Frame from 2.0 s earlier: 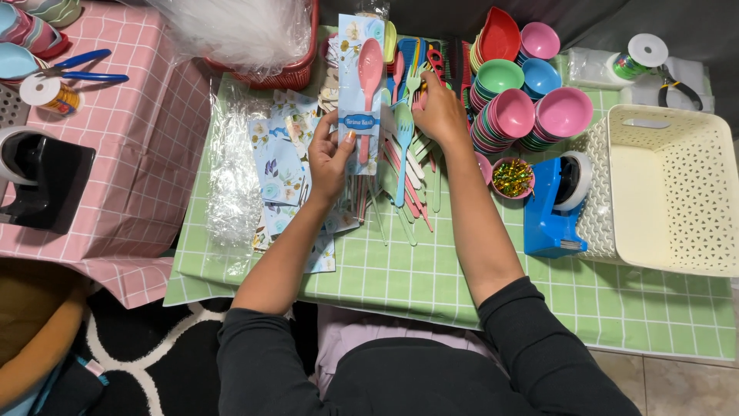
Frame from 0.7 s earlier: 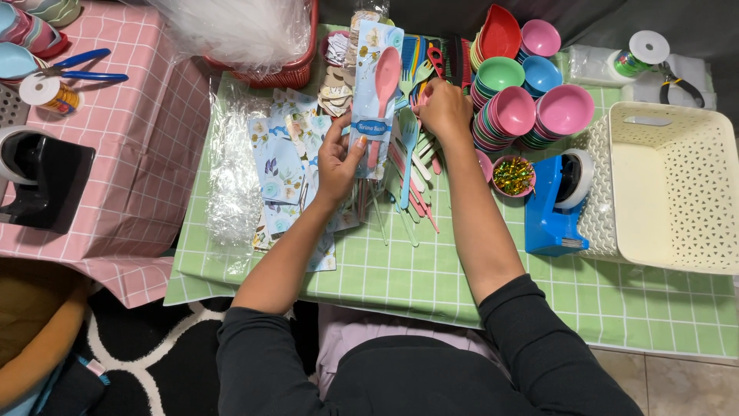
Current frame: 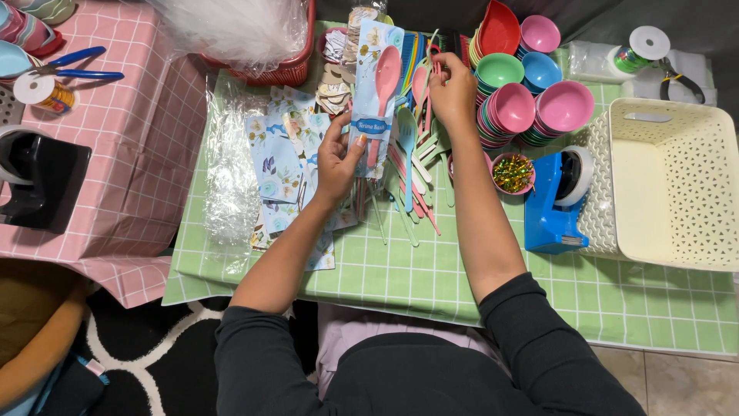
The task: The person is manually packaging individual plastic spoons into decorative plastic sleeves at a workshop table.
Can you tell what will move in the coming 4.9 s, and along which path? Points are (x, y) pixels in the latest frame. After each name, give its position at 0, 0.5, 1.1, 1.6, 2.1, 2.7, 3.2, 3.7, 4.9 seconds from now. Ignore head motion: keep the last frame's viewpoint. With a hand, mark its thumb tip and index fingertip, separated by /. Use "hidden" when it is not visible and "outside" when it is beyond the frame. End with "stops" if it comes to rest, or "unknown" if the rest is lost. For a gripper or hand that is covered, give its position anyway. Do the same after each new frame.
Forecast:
floral card sleeve with pink spoon: (375, 99) (379, 100) (417, 124) (417, 124) (415, 123) (413, 123) (409, 118) (409, 111) (336, 82)
pink plastic fork: (431, 92) (437, 84) (532, 46) (445, 82) (429, 101) (421, 113) (415, 119) (417, 116) (341, 84)
left hand: (363, 138)/(359, 116) (366, 140)/(362, 118) (387, 162)/(392, 135) (390, 164)/(393, 137) (389, 163)/(389, 134) (390, 162)/(391, 134) (390, 160)/(384, 122) (399, 173)/(383, 112) (352, 139)/(306, 87)
right hand: (439, 77)/(432, 61) (447, 60)/(441, 41) (590, 25)/(593, 10) (471, 31)/(473, 19) (459, 42)/(453, 34) (450, 58)/(441, 57) (448, 64)/(435, 60) (454, 67)/(436, 60) (417, 99)/(407, 96)

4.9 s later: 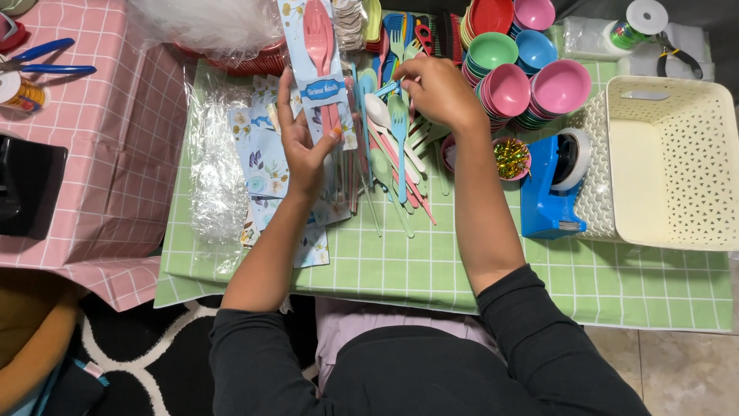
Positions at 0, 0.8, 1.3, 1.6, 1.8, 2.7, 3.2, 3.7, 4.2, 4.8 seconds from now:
floral card sleeve with pink spoon: (318, 67) (299, 67) (304, 68) (301, 67) (300, 69) (311, 72) (339, 76) (412, 111) (419, 115) (403, 104)
pink plastic fork: (323, 69) (303, 67) (309, 68) (305, 67) (305, 68) (316, 72) (342, 76) (414, 118) (419, 125) (404, 114)
pink plastic chopstick: hidden hidden hidden hidden hidden hidden (425, 52) (533, 22) (448, 60) (405, 91)
left hand: (338, 127)/(286, 74) (321, 124)/(271, 77) (327, 125)/(278, 79) (324, 122)/(275, 79) (324, 122)/(274, 79) (331, 125)/(285, 83) (350, 132)/(311, 85) (394, 167)/(382, 112) (393, 169)/(388, 117) (389, 162)/(377, 107)
right hand: (405, 82)/(394, 80) (376, 105)/(360, 74) (355, 114)/(349, 100) (374, 99)/(363, 75) (389, 92)/(378, 79) (385, 128)/(393, 118) (432, 25)/(428, 33) (627, 0)/outside (474, 9)/outside (414, 43)/(425, 20)

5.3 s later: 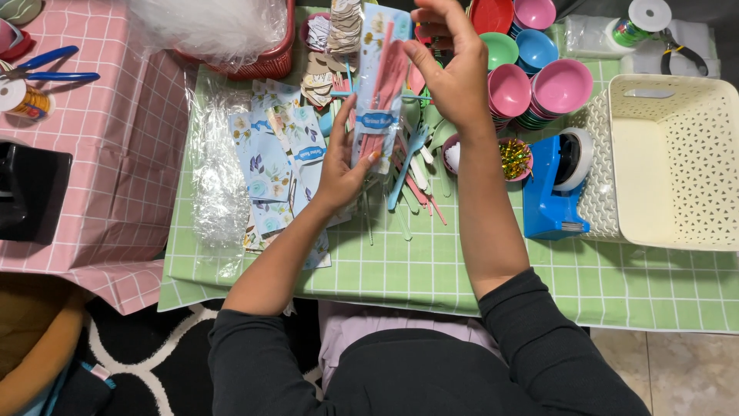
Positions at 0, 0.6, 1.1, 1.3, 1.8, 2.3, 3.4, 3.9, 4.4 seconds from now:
floral card sleeve with pink spoon: (379, 90) (334, 76) (334, 75) (334, 75) (336, 76) (344, 80) (417, 118) (410, 111) (408, 112)
pink plastic fork: (385, 98) (340, 79) (339, 78) (339, 78) (342, 79) (351, 84) (421, 126) (414, 122) (412, 121)
pink plastic chopstick: (378, 92) (326, 64) (326, 66) (326, 66) (329, 67) (341, 73) (413, 119) (406, 115) (403, 115)
pink plastic chopstick: hidden (423, 188) (423, 188) (423, 189) (417, 167) (433, 70) (456, 67) (429, 78) (426, 81)
light blue plastic fork: (405, 166) (405, 166) (405, 166) (406, 172) (423, 158) (443, 142) stops
left hand: (379, 152)/(352, 96) (342, 134)/(300, 88) (344, 132)/(301, 87) (343, 134)/(300, 88) (345, 136)/(302, 89) (360, 139)/(324, 94) (392, 173)/(394, 122) (391, 169)/(386, 117) (391, 170)/(384, 116)
right hand: (403, 41)/(418, 5) (397, 136)/(395, 134) (401, 145)/(400, 134) (397, 151)/(398, 137) (392, 121)/(397, 116) (453, 22)/(456, 18) (506, 1)/outside (465, 15)/(466, 11) (468, 16)/(461, 8)

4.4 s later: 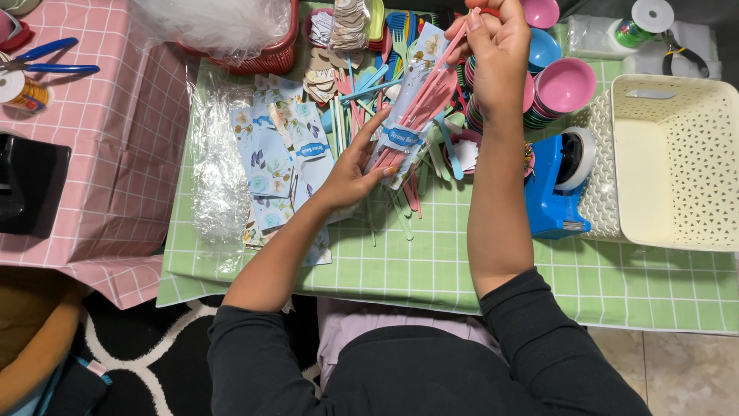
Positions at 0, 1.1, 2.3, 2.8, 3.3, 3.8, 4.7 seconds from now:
floral card sleeve with pink spoon: (412, 107) (409, 108) (394, 97) (390, 109) (416, 106) (413, 109) (444, 85)
pink plastic fork: (417, 117) (412, 116) (398, 106) (396, 119) (422, 112) (419, 110) (448, 98)
pink plastic chopstick: (408, 111) (404, 114) (389, 101) (384, 114) (408, 109) (405, 112) (436, 96)
pink plastic chopstick: (432, 76) (423, 79) (394, 99) (388, 115) (412, 110) (409, 114) (440, 97)
left hand: (395, 166)/(388, 111) (386, 154)/(381, 105) (384, 150)/(369, 96) (386, 152)/(368, 96) (418, 130)/(405, 82) (413, 124)/(409, 88) (414, 151)/(414, 107)
right hand: (475, 11)/(469, 3) (450, 20)/(450, 11) (407, 36)/(406, 32) (423, 34)/(413, 28) (457, 17)/(444, 23) (430, 46)/(446, 47) outside/(518, 7)

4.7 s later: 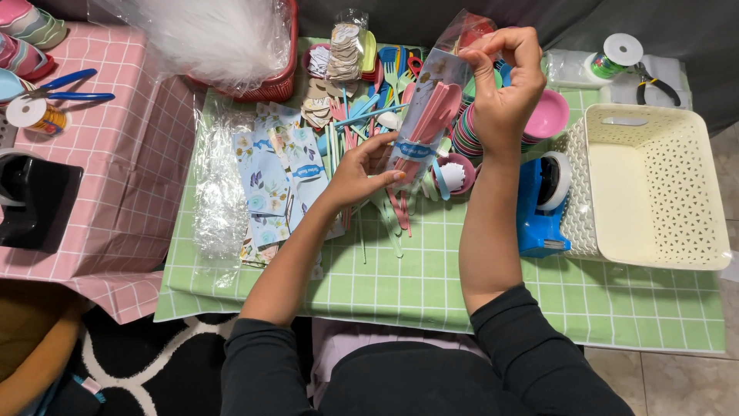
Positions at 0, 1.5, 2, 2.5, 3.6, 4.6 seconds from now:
floral card sleeve with pink spoon: (426, 117) (418, 118) (418, 121) (416, 124) (400, 108) (367, 137)
pink plastic fork: (430, 128) (420, 128) (419, 131) (417, 139) (403, 124) (379, 152)
pink plastic chopstick: (419, 126) (410, 124) (410, 127) (408, 135) (389, 120) (366, 149)
pink plastic chopstick: (423, 127) (414, 125) (414, 128) (411, 136) (394, 121) (369, 149)
left hand: (402, 175)/(402, 135) (392, 175)/(395, 153) (397, 177)/(398, 156) (395, 177)/(395, 155) (394, 173)/(388, 151) (373, 161)/(371, 144)
right hand: (470, 41)/(483, 53) (434, 72)/(456, 76) (441, 74)/(458, 75) (434, 92)/(470, 51) (408, 122)/(434, 47) (376, 150)/(379, 102)

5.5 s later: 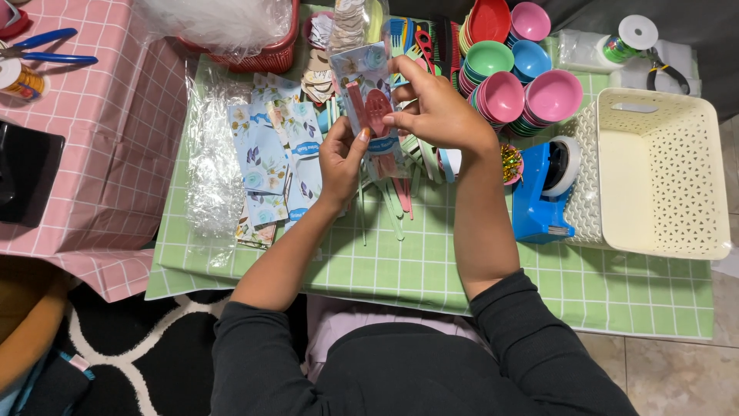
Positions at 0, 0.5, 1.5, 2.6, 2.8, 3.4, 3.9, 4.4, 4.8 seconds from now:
floral card sleeve with pink spoon: (372, 109) (371, 108) (396, 118) (429, 184) (432, 188) (428, 188) (427, 188) (429, 191) (429, 194)
pink plastic fork: (381, 125) (382, 122) (402, 140) (429, 199) (432, 203) stops
pink plastic chopstick: (366, 122) (367, 122) (384, 131) (417, 192) (419, 196) (416, 197) stops
pink plastic chopstick: (369, 122) (370, 122) (389, 131) (420, 192) (423, 196) (419, 198) stops
left hand: (366, 131)/(372, 127) (366, 130)/(370, 127) (381, 141)/(387, 134) (416, 130)/(427, 119) (413, 136)/(424, 120) (414, 133)/(419, 126) stops
right hand: (384, 120)/(384, 84) (400, 115)/(384, 81) (420, 47)/(418, 55) (464, 129)/(459, 123) (467, 134)/(490, 108) (459, 137)/(457, 132) (453, 144)/(455, 131) (453, 144)/(453, 133) (453, 145)/(453, 138)

